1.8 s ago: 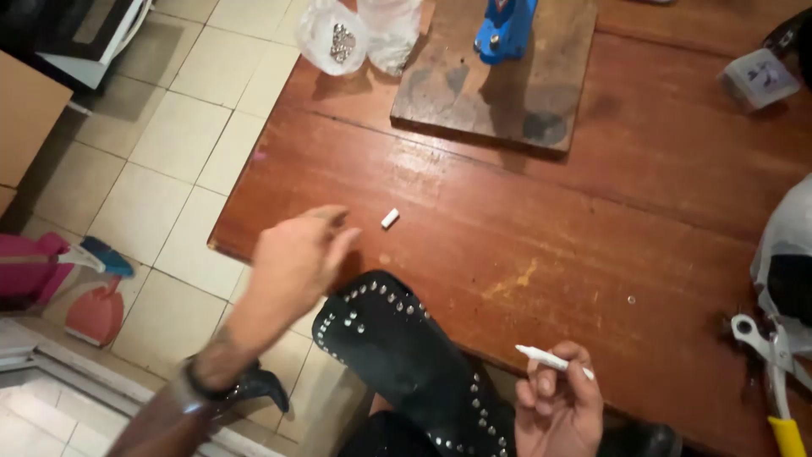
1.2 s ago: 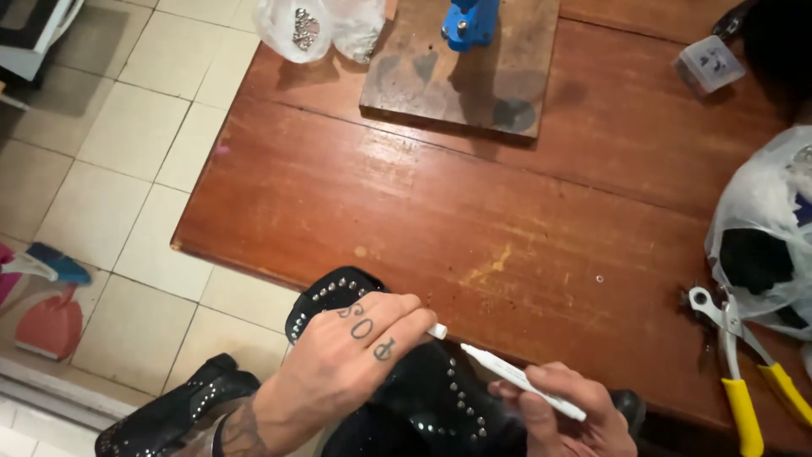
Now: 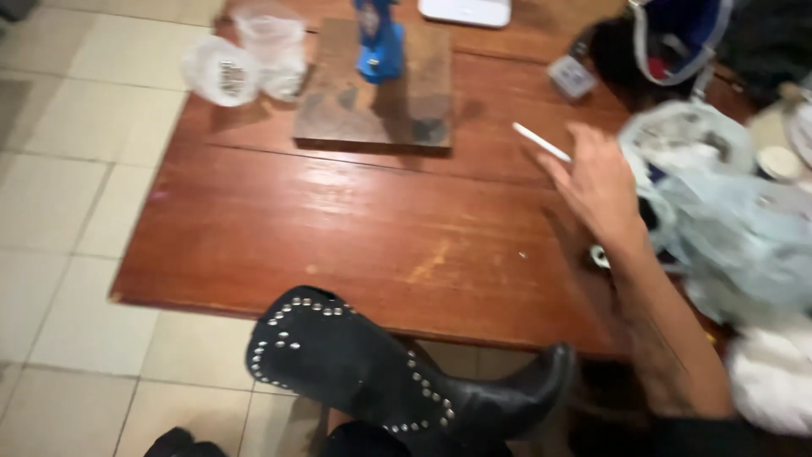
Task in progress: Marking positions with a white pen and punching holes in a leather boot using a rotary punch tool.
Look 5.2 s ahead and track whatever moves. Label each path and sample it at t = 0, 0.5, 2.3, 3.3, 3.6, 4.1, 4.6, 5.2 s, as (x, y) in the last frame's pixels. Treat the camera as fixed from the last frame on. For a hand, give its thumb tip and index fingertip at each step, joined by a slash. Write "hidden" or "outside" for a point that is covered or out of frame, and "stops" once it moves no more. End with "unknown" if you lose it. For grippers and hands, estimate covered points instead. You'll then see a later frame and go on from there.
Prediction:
white marker pen: (543, 142) (519, 93) stops
black studded leather boot: (393, 381) (393, 381) (303, 232) (239, 286) (239, 286) (212, 290) stops
yellow-handled rotary punch pliers: (606, 261) (608, 259) (572, 393) (504, 410) (455, 419) (438, 409) (378, 433) (360, 438)
right hand: (548, 154)/(572, 132) (613, 293)/(658, 259) (583, 405)/(547, 399) outside/(489, 415) outside/(448, 420) outside/(435, 417) outside outside

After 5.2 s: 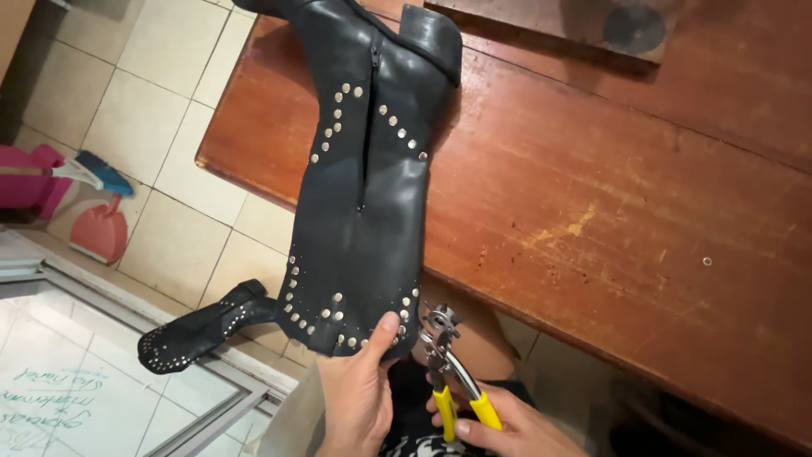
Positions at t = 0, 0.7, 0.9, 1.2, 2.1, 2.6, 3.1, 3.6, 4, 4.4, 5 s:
black studded leather boot: (365, 165) (340, 179) (336, 181) (322, 187) (342, 187) (319, 188) (331, 196) (315, 199) (312, 198) (312, 202) (339, 188)
yellow-handled rotary punch pliers: (449, 369) (441, 348) (443, 346) (439, 344) (439, 380) (457, 347) (445, 355) (442, 351) (437, 352) (438, 354) (448, 345)
left hand: (391, 321)/(368, 292) (402, 329)/(385, 309) (398, 331)/(370, 305) (395, 332)/(362, 303) (403, 315)/(384, 302) (404, 321)/(397, 313) (397, 317)/(379, 300) (389, 317)/(368, 293) (388, 320)/(370, 298) (386, 322)/(364, 292) (406, 317)/(395, 301)
right hand: (457, 432)/(435, 400) (442, 385)/(422, 356) (440, 381)/(424, 361) (428, 381)/(422, 356) outside/(397, 398) (445, 394)/(434, 373) (435, 390)/(425, 382) (435, 383)/(425, 376) (430, 388)/(417, 380) (428, 387)/(419, 376) (414, 388)/(417, 384)

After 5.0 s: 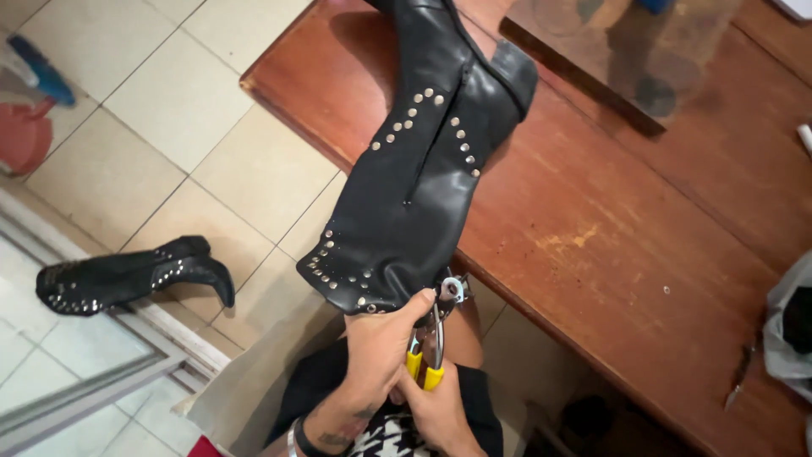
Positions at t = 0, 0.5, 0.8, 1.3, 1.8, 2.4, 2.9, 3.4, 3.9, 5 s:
black studded leather boot: (422, 159) (413, 163) (406, 168) (404, 165) (408, 166) (428, 163) (419, 168) (427, 182) (420, 182) (429, 177)
yellow-handled rotary punch pliers: (434, 335) (444, 343) (444, 339) (437, 341) (441, 338) (454, 356) (467, 346) (462, 339) stops
left hand: (426, 295)/(414, 279) (411, 297)/(387, 270) (408, 302)/(400, 295) (403, 299)/(394, 288) (407, 299)/(396, 281) (421, 308)/(412, 281) (421, 310)/(406, 280) (419, 313)/(407, 298) (417, 312)/(404, 290) (412, 320)/(410, 300)
right hand: (394, 367)/(394, 365) (431, 377)/(420, 361) (440, 374)/(425, 358) (429, 372)/(409, 355) (429, 371)/(414, 360) (426, 430)/(423, 357) (459, 385)/(449, 369) (456, 377)/(440, 368) (459, 373)/(447, 359) (450, 390)/(456, 387)

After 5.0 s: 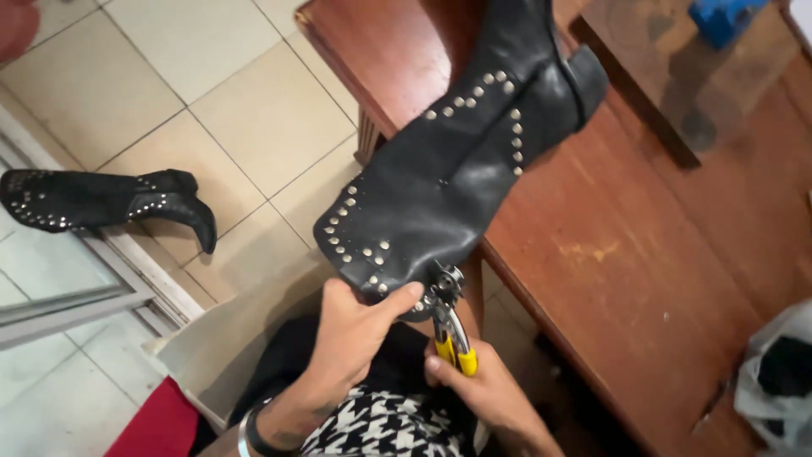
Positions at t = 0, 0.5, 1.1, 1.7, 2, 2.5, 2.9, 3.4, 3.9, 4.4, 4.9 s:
black studded leather boot: (467, 147) (466, 146) (467, 151) (464, 154) (469, 157) (464, 159) (472, 167) (466, 169) stops
yellow-handled rotary punch pliers: (450, 321) (451, 342) (449, 337) (446, 339) (446, 338) (456, 371) (447, 386) (444, 373) (441, 369) (441, 372) (437, 375)
left hand: (417, 292)/(416, 271) (418, 299)/(422, 288) (421, 303)/(418, 309) (420, 303)/(422, 292) (407, 302)/(414, 301) (421, 314)/(423, 301) (423, 310)/(425, 310) (431, 318)/(425, 317) (424, 320)/(419, 321) stops
right hand: (428, 368)/(433, 366) (443, 384)/(428, 373) (440, 379)/(425, 367) (432, 376)/(425, 376) (426, 380)/(428, 385) (422, 435)/(422, 383) (433, 426)/(422, 398) (427, 410)/(418, 389) (427, 407)/(417, 385) (427, 408)/(419, 390) (423, 412)/(414, 394)

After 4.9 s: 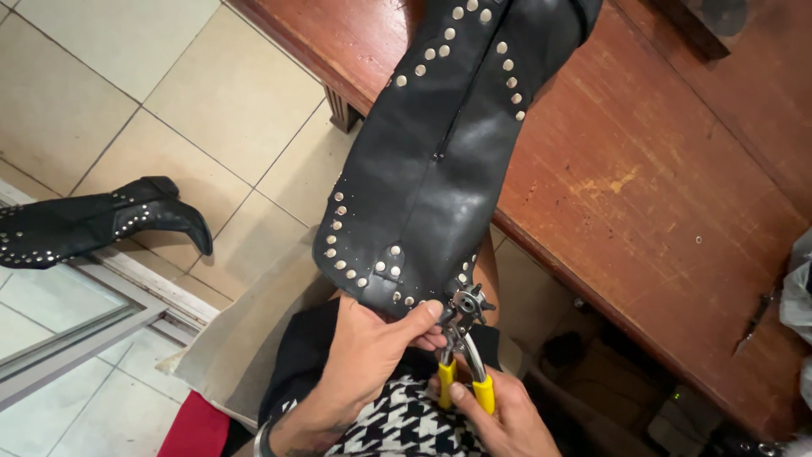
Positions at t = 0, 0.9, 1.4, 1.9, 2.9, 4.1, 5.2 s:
black studded leather boot: (449, 124) (447, 127) (450, 124) (463, 129) (464, 132) (465, 131) (472, 134)
yellow-handled rotary punch pliers: (462, 345) (463, 345) (465, 344) (496, 345) (477, 350) (480, 351) (484, 358)
left hand: (434, 304)/(433, 299) (433, 304)/(431, 299) (438, 303)/(435, 295) (448, 291)/(443, 261) (467, 304)/(455, 302) (468, 297)/(463, 296) (467, 297)/(460, 283)
right hand: (453, 386)/(441, 367) (452, 385)/(444, 368) (446, 387)/(446, 367) (482, 379)/(476, 358) (463, 387)/(445, 361) (464, 385)/(453, 366) (470, 394)/(467, 357)

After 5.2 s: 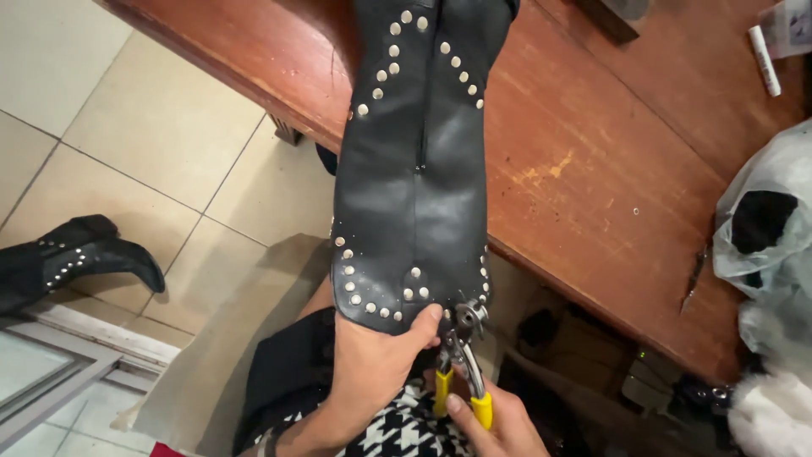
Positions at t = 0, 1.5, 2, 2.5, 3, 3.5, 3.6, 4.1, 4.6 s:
black studded leather boot: (416, 142) (418, 143) (430, 146) (422, 148) (425, 147) (425, 147) (425, 147) (456, 135) (484, 154)
yellow-handled rotary punch pliers: (461, 359) (471, 374) (476, 361) (466, 362) (465, 362) (466, 361) (467, 360) (505, 372) (500, 403)
left hand: (435, 307)/(426, 293) (428, 306)/(432, 297) (438, 313)/(438, 312) (432, 314)/(435, 307) (432, 312)/(437, 304) (438, 312)/(442, 302) (439, 313)/(444, 302) (451, 295)/(462, 293) (497, 307)/(503, 314)
right hand: (451, 398)/(444, 361) (439, 434)/(443, 367) (466, 408)/(453, 368) (455, 405)/(441, 378) (451, 404)/(439, 383) (444, 391)/(436, 397) (445, 389)/(438, 399) (487, 413)/(472, 369) (488, 448)/(487, 408)

